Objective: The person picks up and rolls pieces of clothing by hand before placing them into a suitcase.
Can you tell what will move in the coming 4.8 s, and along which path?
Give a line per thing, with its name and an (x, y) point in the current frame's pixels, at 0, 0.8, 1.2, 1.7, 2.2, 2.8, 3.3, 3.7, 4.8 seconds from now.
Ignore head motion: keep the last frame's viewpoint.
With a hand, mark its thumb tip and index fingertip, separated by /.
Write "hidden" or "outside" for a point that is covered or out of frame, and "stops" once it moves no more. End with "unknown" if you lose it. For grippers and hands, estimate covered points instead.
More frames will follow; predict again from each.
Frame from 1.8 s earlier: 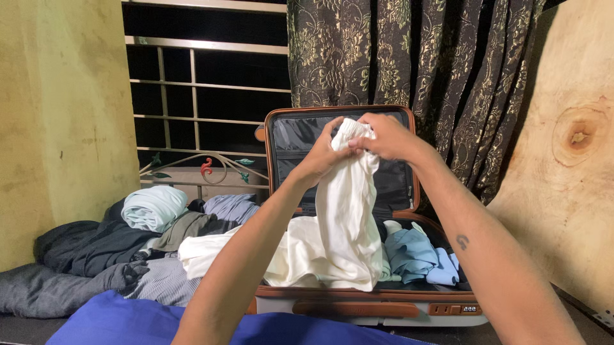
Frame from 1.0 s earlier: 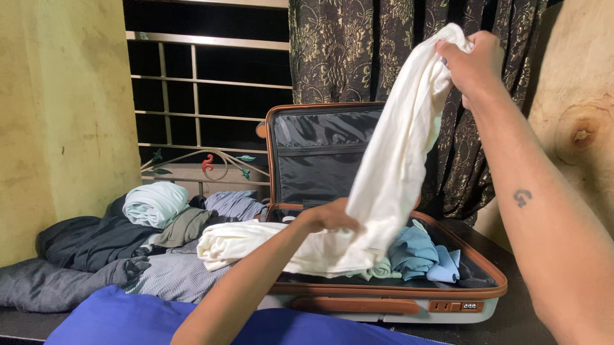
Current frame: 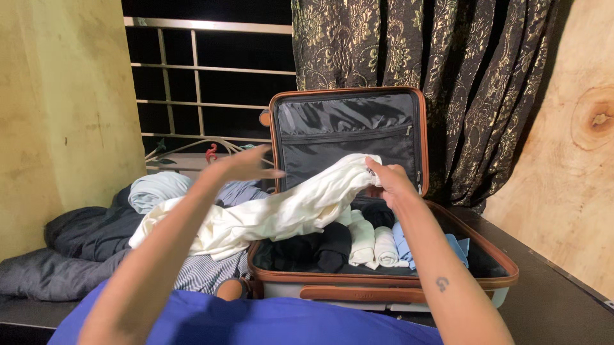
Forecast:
white garment: (273, 216) (254, 220) (246, 223) (242, 224) (239, 224) (242, 222) (245, 222) stops
left hand: (284, 178)/(269, 144) (360, 224)/(348, 173) (358, 233)/(336, 163) (358, 216)/(347, 178) (353, 244)/(343, 171) (334, 227)/(355, 177) (337, 221)/(360, 178) (355, 257)/(361, 183) (346, 250)/(343, 178)
right hand: (366, 160)/(364, 170) (369, 185)/(355, 186) (349, 196)/(341, 193) (357, 192)/(351, 193) (345, 195)/(342, 205) (344, 193)/(342, 197) (355, 184)/(344, 191) (375, 180)/(341, 187) (339, 194)/(360, 192)

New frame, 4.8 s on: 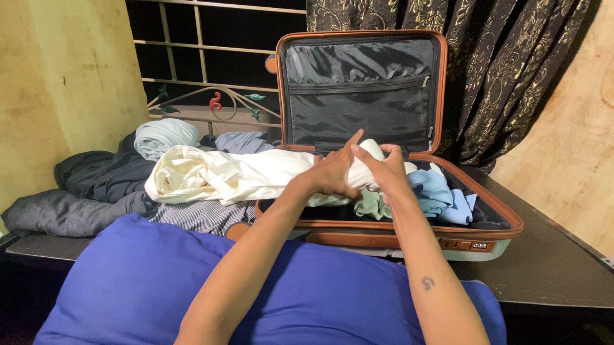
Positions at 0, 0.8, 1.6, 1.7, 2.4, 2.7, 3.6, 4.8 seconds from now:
white garment: (267, 173) (270, 172) (269, 174) (269, 175) (279, 173) (280, 173) (280, 177) (284, 172)
left hand: (359, 199)/(359, 132) (368, 197)/(374, 127) (362, 201)/(367, 148) (361, 198)/(366, 144) (347, 169)/(356, 139) (356, 173)/(361, 137) (369, 189)/(366, 136) (363, 166)/(365, 131)
right hand: (356, 146)/(375, 147) (378, 137)/(356, 142) (348, 151)/(385, 131) (348, 155)/(372, 146) (382, 137)/(384, 141) (392, 134)/(380, 137) (384, 130)/(372, 152) (385, 135)/(376, 134)

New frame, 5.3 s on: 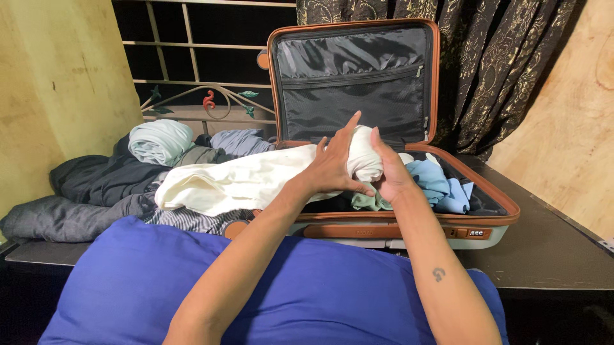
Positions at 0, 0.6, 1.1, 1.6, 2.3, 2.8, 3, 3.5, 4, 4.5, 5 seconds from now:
left hand: (370, 197)/(357, 115) (363, 188)/(352, 133) (363, 197)/(354, 127) (350, 159)/(354, 126) (369, 186)/(359, 111) (361, 186)/(356, 130) (362, 188)/(359, 135) (356, 187)/(360, 126) (337, 164)/(350, 129) (356, 176)/(360, 119) (364, 190)/(362, 123)
right hand: (378, 130)/(357, 134) (359, 136)/(379, 132) (345, 147)/(361, 140) (367, 134)/(373, 129) (374, 132)/(360, 133) (364, 138)/(370, 137) (352, 134)/(393, 111) (337, 152)/(359, 137) (361, 135)/(373, 129) (369, 133)/(368, 131) (372, 133)/(353, 139)

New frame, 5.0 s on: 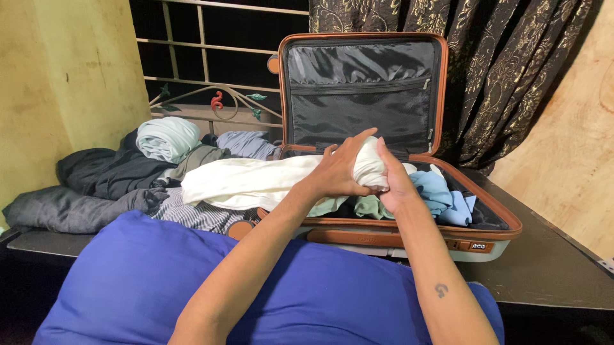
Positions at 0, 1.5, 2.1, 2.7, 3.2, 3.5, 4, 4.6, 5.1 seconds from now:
white garment: (293, 175) (295, 169) (300, 173) (296, 173) (300, 175) (300, 170) (357, 160) (365, 161) (362, 162)
left hand: (372, 197)/(373, 130) (342, 163)/(355, 136) (358, 198)/(366, 128) (365, 194)/(364, 128) (361, 204)/(371, 138) (355, 210)/(363, 128) (341, 167)/(349, 134) (369, 192)/(370, 126) (362, 192)/(362, 133)
right hand: (383, 140)/(363, 146) (365, 148)/(380, 138) (376, 148)/(373, 144) (376, 139)/(401, 128) (339, 172)/(374, 140) (347, 166)/(359, 153) (373, 146)/(380, 133) (392, 141)/(374, 138) (382, 144)/(405, 135)

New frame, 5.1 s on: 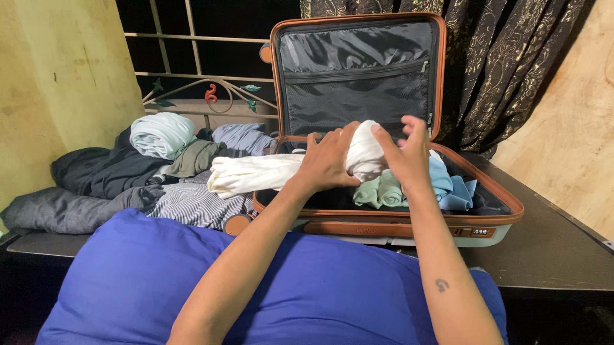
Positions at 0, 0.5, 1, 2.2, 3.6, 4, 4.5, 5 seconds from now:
left hand: (358, 184)/(356, 124) (354, 192)/(357, 132) (333, 151)/(345, 130) (370, 178)/(357, 125) (347, 166)/(353, 122) (367, 199)/(354, 116) (366, 184)/(355, 121) (361, 193)/(358, 132)
right hand: (376, 135)/(400, 125) (340, 156)/(370, 132) (378, 134)/(387, 129) (385, 125)/(370, 133) (383, 132)/(376, 126) (388, 133)/(370, 131) (384, 129)/(376, 134) (352, 154)/(372, 139)

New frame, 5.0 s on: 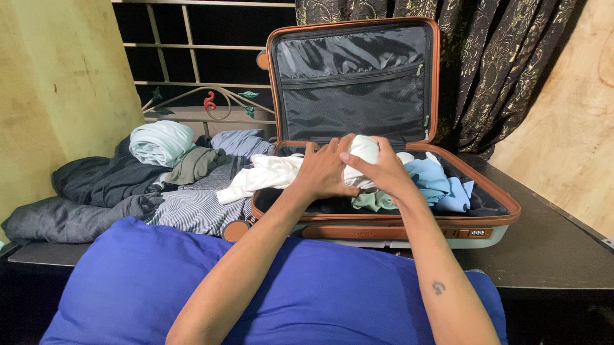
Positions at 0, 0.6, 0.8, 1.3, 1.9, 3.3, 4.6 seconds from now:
white garment: (358, 160) (364, 148) (363, 148) (360, 152) (359, 151) (364, 148) (363, 156)
left hand: (357, 196)/(351, 135) (330, 156)/(339, 133) (333, 165)/(338, 127) (358, 191)/(343, 116) (353, 183)/(347, 126) (347, 170)/(347, 122) (363, 193)/(350, 125)
right hand: (346, 157)/(366, 142) (379, 135)/(389, 129) (377, 133)/(377, 127) (380, 133)/(364, 134) (378, 133)/(363, 137) (381, 130)/(367, 128) (360, 146)/(377, 133)

